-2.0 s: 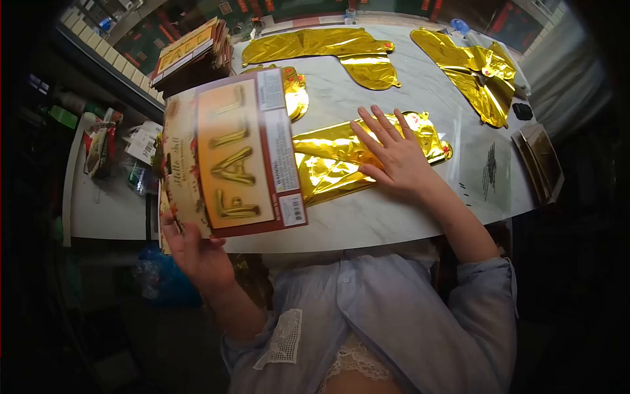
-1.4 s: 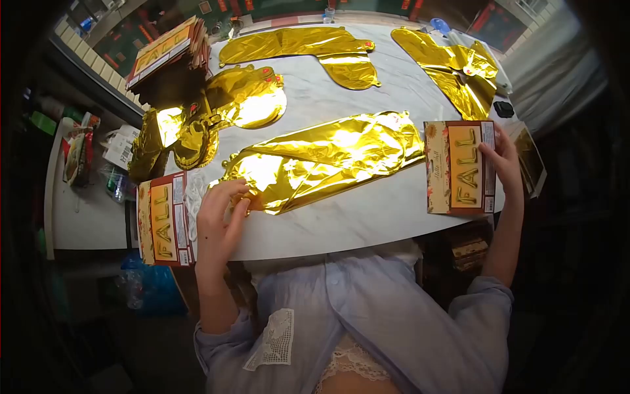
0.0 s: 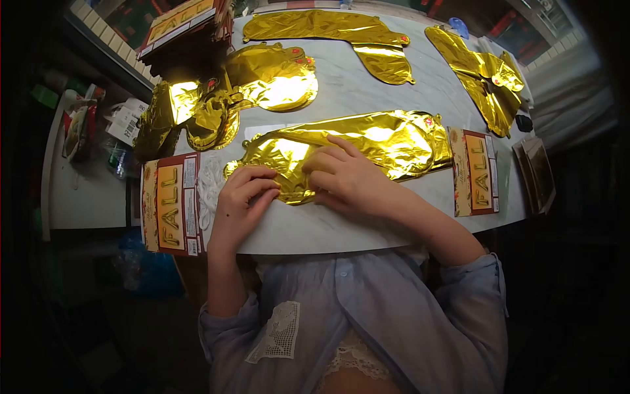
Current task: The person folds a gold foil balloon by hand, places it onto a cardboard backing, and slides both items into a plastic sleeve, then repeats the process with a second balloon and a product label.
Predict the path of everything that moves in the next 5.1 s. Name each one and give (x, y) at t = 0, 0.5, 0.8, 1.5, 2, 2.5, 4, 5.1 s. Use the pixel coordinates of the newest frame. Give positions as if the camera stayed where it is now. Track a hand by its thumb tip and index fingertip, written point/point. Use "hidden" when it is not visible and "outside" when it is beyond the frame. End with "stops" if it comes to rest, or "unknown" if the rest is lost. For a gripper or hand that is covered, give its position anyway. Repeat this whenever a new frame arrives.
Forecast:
gold foil balloon: (340, 150) (342, 153) (344, 151) (354, 149) stops
left hand: (275, 193)/(273, 186) (305, 206)/(297, 196) (300, 200)/(297, 195) (331, 193)/(337, 182) (327, 189)/(337, 150) unknown
right hand: (318, 200)/(312, 185) (350, 211)/(344, 187) (349, 201)/(349, 172) (348, 201)/(350, 170) (344, 206)/(349, 169) (354, 224)/(365, 176) (388, 184)/(398, 154) (452, 200)/(463, 183)

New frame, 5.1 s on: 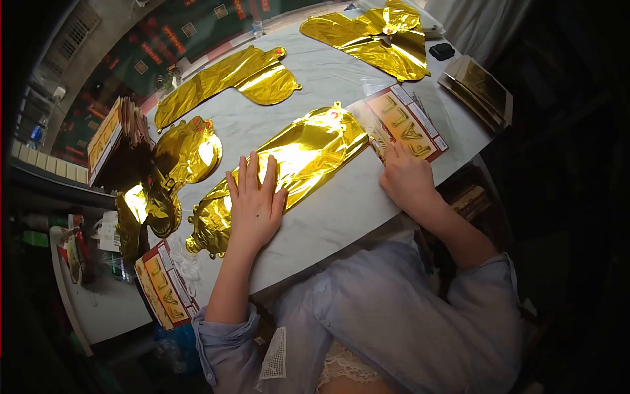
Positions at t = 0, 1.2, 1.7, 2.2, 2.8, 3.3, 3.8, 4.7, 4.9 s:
FALL printed cardboard backing card: (400, 126) (410, 136) (411, 130) (360, 80) (249, 195) (268, 181) (271, 182) (270, 189) (268, 191)
gold foil balloon: (283, 172) (283, 172) (283, 172) (283, 172) (283, 172) (283, 172) (283, 172) (283, 172) (316, 152)
right hand: (389, 171)/(392, 149) (411, 185)/(418, 161) (424, 183)/(410, 158) (392, 145)/(361, 117) (266, 198)/(253, 162) (287, 183)/(275, 148) (288, 184)/(277, 150) (299, 146)/(295, 121) (301, 133)/(300, 111)

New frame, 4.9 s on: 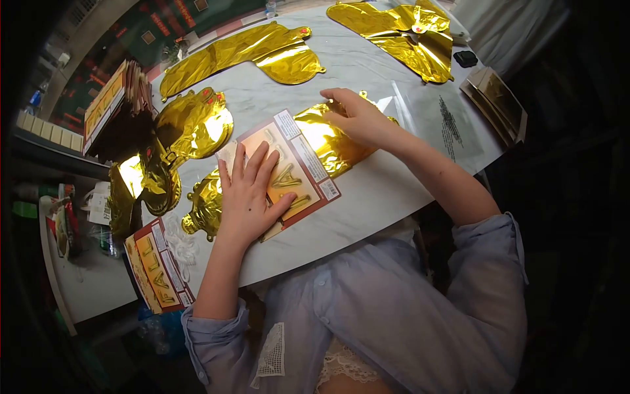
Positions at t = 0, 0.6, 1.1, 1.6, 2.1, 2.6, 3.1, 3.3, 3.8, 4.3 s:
FALL printed cardboard backing card: (280, 175) (276, 177) (273, 179) (269, 181) (272, 185) (281, 212) (272, 182) (268, 181) (268, 182) (266, 230)
gold foil balloon: (330, 140) (322, 148) (326, 146) (326, 146) (264, 192) (221, 221) (281, 162) (309, 158) (306, 157) (223, 202)
left hand: (290, 194)/(274, 153) (291, 195)/(272, 155) (289, 197)/(271, 156) (282, 204)/(263, 159) (282, 205)/(262, 160) (286, 205)/(277, 179) (281, 203)/(264, 161) (281, 204)/(263, 160) (278, 207)/(261, 161) (276, 213)/(264, 178)
right hand: (322, 119)/(322, 96) (345, 115)/(353, 103) (346, 114)/(357, 104) (345, 113)/(356, 105) (248, 129)/(267, 127) (298, 207)/(296, 133) (319, 152)/(314, 129) (339, 139)/(328, 131) (342, 139)/(331, 132) (274, 202)/(260, 165)

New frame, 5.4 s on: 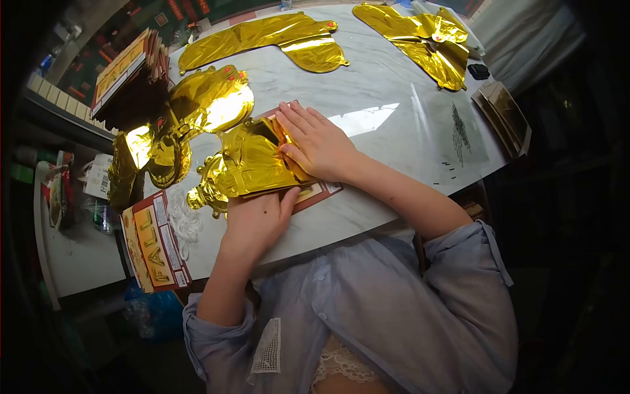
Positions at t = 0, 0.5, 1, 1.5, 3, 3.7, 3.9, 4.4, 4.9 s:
FALL printed cardboard backing card: (310, 194) (300, 239) (302, 149) (299, 143) (252, 167) (276, 157) stops
gold foil balloon: (254, 161) (235, 173) (215, 187) (215, 187) (215, 187) (221, 180) (219, 181) (228, 178) (260, 157)
left hand: (297, 200)/(282, 173) (290, 287)/(298, 257) (276, 224)/(282, 193) unknown

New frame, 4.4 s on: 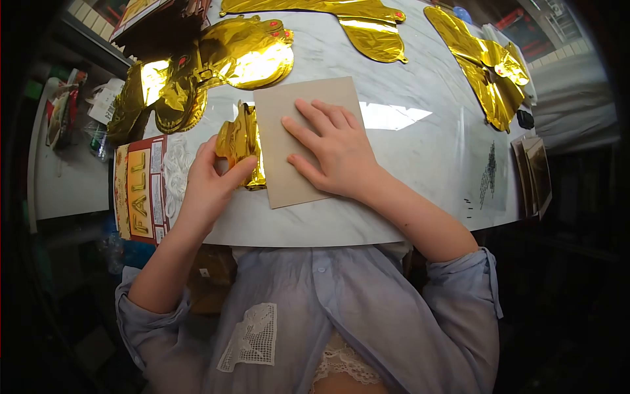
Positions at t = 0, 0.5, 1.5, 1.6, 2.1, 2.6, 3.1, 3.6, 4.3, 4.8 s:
FALL printed cardboard backing card: (311, 142) (311, 142) (311, 142) (311, 142) (311, 142) (333, 159) (362, 191) (414, 167) stops
gold foil balloon: (239, 146) (284, 134) (292, 138) (291, 138) (301, 139) (305, 139) (309, 137) (317, 142) (331, 233) (351, 229)
left hand: (247, 153)/(239, 139) (265, 168)/(261, 143) (278, 167)/(278, 119) (278, 167)/(278, 119) (284, 167)/(287, 121) (290, 167)/(294, 120) (288, 168)/(292, 121) (287, 167)/(294, 120) (288, 246)/(289, 215) (284, 183)/(306, 183)
right hand: (296, 157)/(287, 120) (298, 156)/(291, 121) (329, 132)/(332, 89) (330, 144)/(339, 98) (332, 147)/(326, 108) (331, 149)/(327, 105) (374, 202)/(393, 136) (292, 224)/(293, 171) (355, 253)/(352, 240) (379, 194)/(358, 194)

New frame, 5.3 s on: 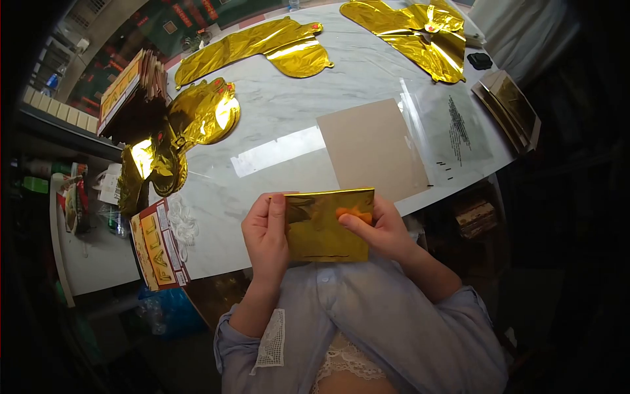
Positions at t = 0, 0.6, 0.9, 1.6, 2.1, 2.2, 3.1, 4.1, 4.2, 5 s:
FALL printed cardboard backing card: (373, 152) (316, 183) (311, 184) (311, 184) (311, 184) (311, 184) (300, 192) (314, 193) (314, 192) (305, 180)
gold foil balloon: (328, 226) (417, 182) (393, 180) (398, 182) (394, 183) (394, 183) (315, 197) (317, 193) (316, 194) (308, 198)
small white string bundle: hidden hidden hidden (205, 210) (257, 221) (256, 217) hidden hidden hidden hidden
left hand: (273, 194)/(294, 200) (329, 229)/(323, 197) (244, 218)/(238, 200) (197, 208)/(192, 201) (248, 229)/(246, 218) (247, 226)/(245, 214) (270, 230)/(257, 194) (322, 214)/(295, 171) (321, 214)/(295, 172) (322, 227)/(299, 180)
right hand: (345, 211)/(335, 205) (444, 175)/(440, 163) (420, 170)/(414, 162) (425, 172)/(421, 163) (422, 175)/(415, 163) (422, 171)/(417, 161) (322, 172)/(325, 153) (330, 163)/(336, 146) (331, 164)/(336, 146) (315, 197)/(304, 160)

